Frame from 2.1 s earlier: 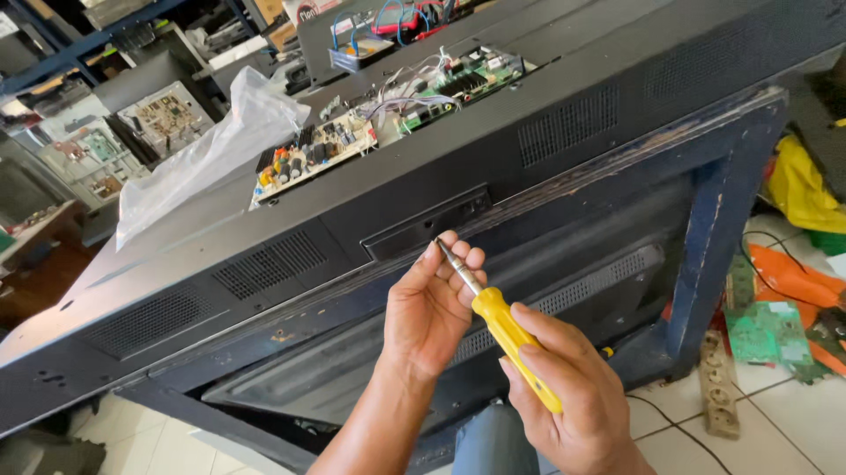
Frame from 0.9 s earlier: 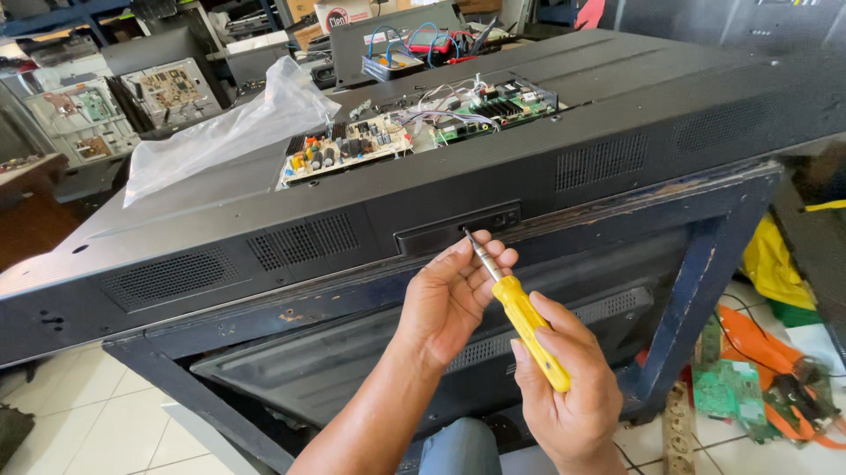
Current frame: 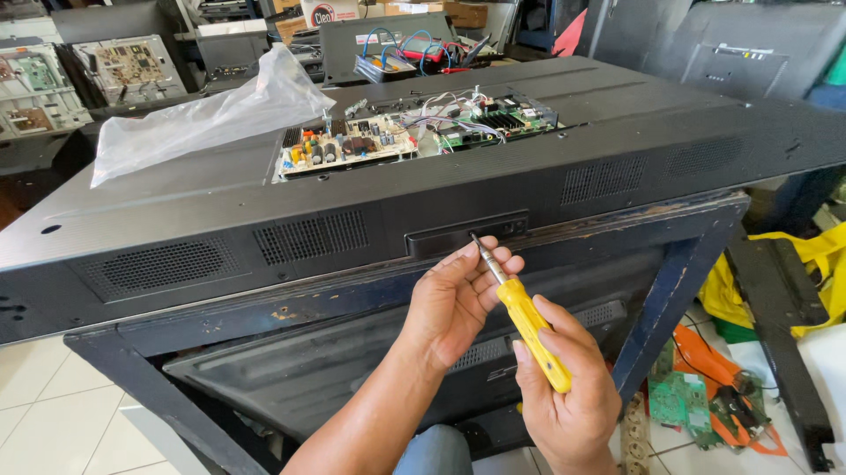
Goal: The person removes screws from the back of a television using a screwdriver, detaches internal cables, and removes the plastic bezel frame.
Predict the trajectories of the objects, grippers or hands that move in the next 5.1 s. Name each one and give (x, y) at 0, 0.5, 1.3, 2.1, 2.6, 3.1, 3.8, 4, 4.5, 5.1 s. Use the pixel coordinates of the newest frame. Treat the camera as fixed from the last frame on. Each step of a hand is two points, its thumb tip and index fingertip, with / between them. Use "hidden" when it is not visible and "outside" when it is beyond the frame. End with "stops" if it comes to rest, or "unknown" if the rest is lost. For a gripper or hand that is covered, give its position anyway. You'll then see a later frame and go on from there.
yellow-handled screwdriver: (517, 302) (515, 296) (515, 298) (523, 296) (520, 302) (519, 302) (511, 293) (507, 289) stops
right hand: (518, 351)/(546, 336) (514, 339)/(538, 319) (521, 341)/(550, 315) (529, 336)/(533, 314) (516, 347)/(533, 311) (516, 345)/(532, 299) (508, 342)/(540, 299) (511, 340)/(518, 308) (516, 345)/(520, 297) (508, 337)/(526, 296)

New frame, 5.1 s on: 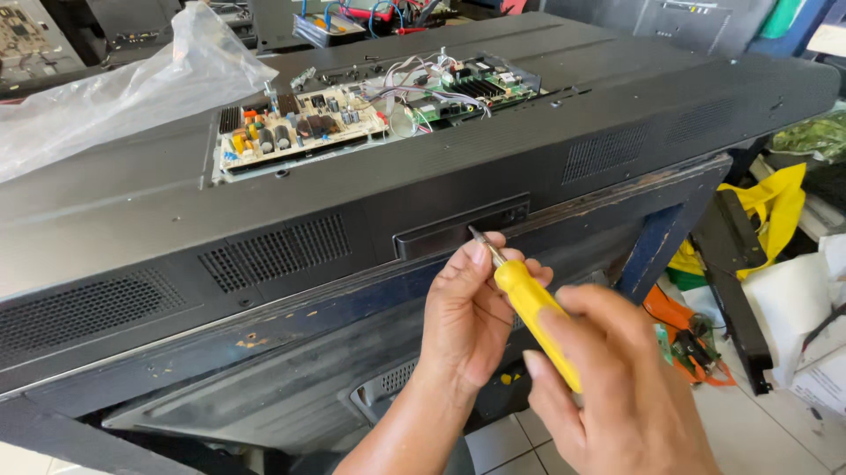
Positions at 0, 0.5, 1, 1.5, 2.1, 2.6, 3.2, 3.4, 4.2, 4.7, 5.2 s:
yellow-handled screwdriver: (524, 292) (527, 291) (514, 298) (538, 291) (548, 290) (568, 290) (547, 301) (566, 296) (584, 312) (589, 297) (581, 303)
left hand: (487, 251)/(502, 239) (486, 248)/(508, 242) (473, 237)/(494, 240) (466, 238)/(491, 235) (485, 238)/(504, 236) (502, 241)/(517, 241) (503, 256)/(534, 247) (509, 255)/(537, 246) (511, 247)/(532, 240) (511, 249)/(527, 243) (513, 255)/(530, 244)
right hand: (537, 350)/(560, 303) (550, 344)/(564, 307) (523, 350)/(533, 316) (519, 347)/(551, 291) (549, 345)/(583, 300) (569, 362)/(569, 321) (564, 376)/(606, 300) (599, 343)/(626, 290) (639, 341)/(614, 319) (653, 329)/(624, 313) (596, 357)/(607, 302)

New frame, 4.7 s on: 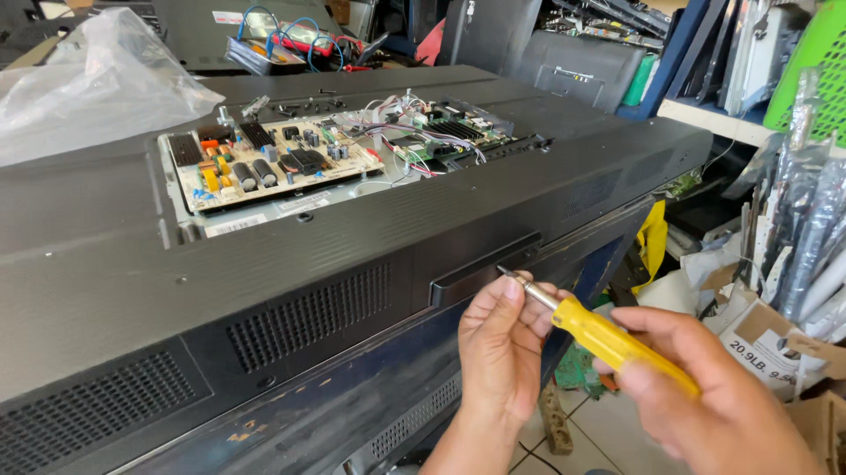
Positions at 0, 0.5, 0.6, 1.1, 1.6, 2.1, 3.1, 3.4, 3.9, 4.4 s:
yellow-handled screwdriver: (587, 326) (586, 332) (591, 342) (623, 380) (589, 383) (633, 332) (623, 330) (626, 341) (621, 334) (608, 328)
left hand: (520, 285)/(532, 279) (518, 291)/(530, 280) (521, 296)/(531, 285) (586, 282)/(578, 249) (535, 219)/(467, 170) (493, 271)/(465, 173) (496, 265)/(450, 174) (493, 262)/(446, 170) (491, 261)/(445, 167) (457, 289)/(436, 189)
right hand: (655, 350)/(618, 337) (611, 382)/(606, 329) (617, 389)/(611, 335) (652, 407)/(649, 364) (572, 328)/(549, 323) (654, 345)/(643, 316) (624, 354)/(658, 320) (637, 367)/(644, 376) (612, 368)/(635, 355) (596, 348)/(605, 353)

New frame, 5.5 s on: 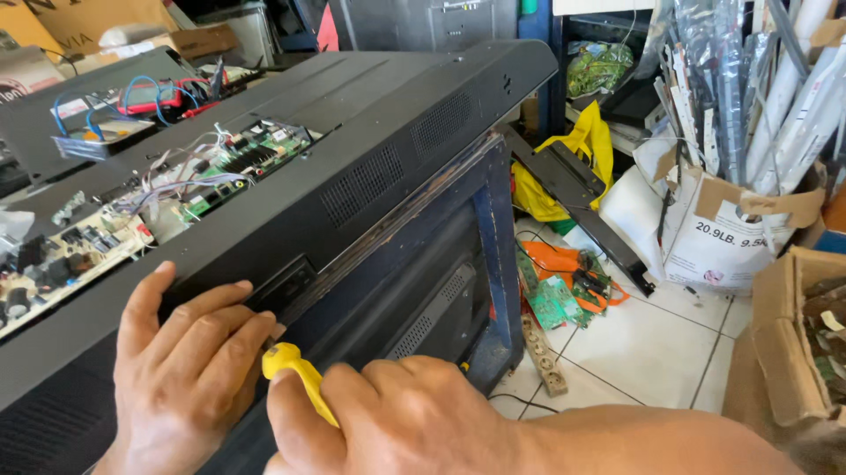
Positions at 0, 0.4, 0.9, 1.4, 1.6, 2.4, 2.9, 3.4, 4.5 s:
yellow-handled screwdriver: (291, 369) (296, 368) (289, 364) (278, 375) (278, 378) (312, 366) (332, 340) (323, 353) (326, 358)
left hand: (271, 325)/(268, 307) (271, 331)/(277, 325) (264, 331)/(271, 321) (266, 327)/(269, 322) (264, 325)/(268, 318) (295, 362)/(306, 364) (293, 323)/(308, 312) (299, 326)/(307, 297) (299, 333)/(306, 302)
right hand: (251, 454)/(279, 392) (305, 397)/(298, 391) (316, 379)/(290, 400) (256, 445)/(294, 393) (303, 381)/(285, 383) (336, 443)/(359, 340) (365, 420)/(393, 303) (365, 381)/(362, 380) (367, 393)/(373, 386)

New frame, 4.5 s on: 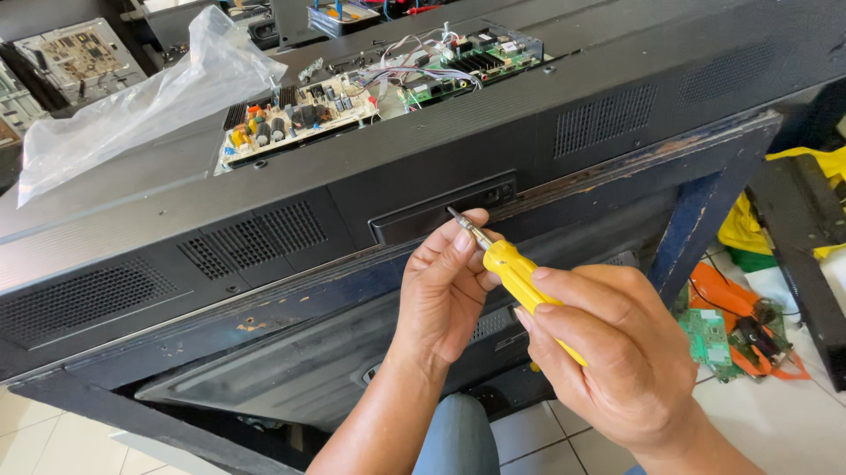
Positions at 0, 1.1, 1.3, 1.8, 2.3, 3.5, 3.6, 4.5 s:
yellow-handled screwdriver: (513, 270) (797, 33) (812, 111) outside (443, 35) (413, 83) stops
long black plastic TV speaker cover: (428, 165) (428, 165) (428, 165) (428, 165) (428, 165) (472, 167) (474, 170) (443, 96)
left hand: (471, 241)/(483, 217) (467, 238)/(467, 223) (462, 276)/(457, 265) (478, 276)/(491, 292) (454, 267)/(467, 282) (431, 188)/(443, 218) (430, 189)/(444, 220) (400, 120)/(409, 150)
right hand: (528, 318)/(547, 314) (767, 21)/(753, 29) (802, 108)/(790, 110) outside (451, 25)/(446, 28) (584, 156)/(496, 129) (594, 170)/(482, 133) (559, 98)/(467, 35)

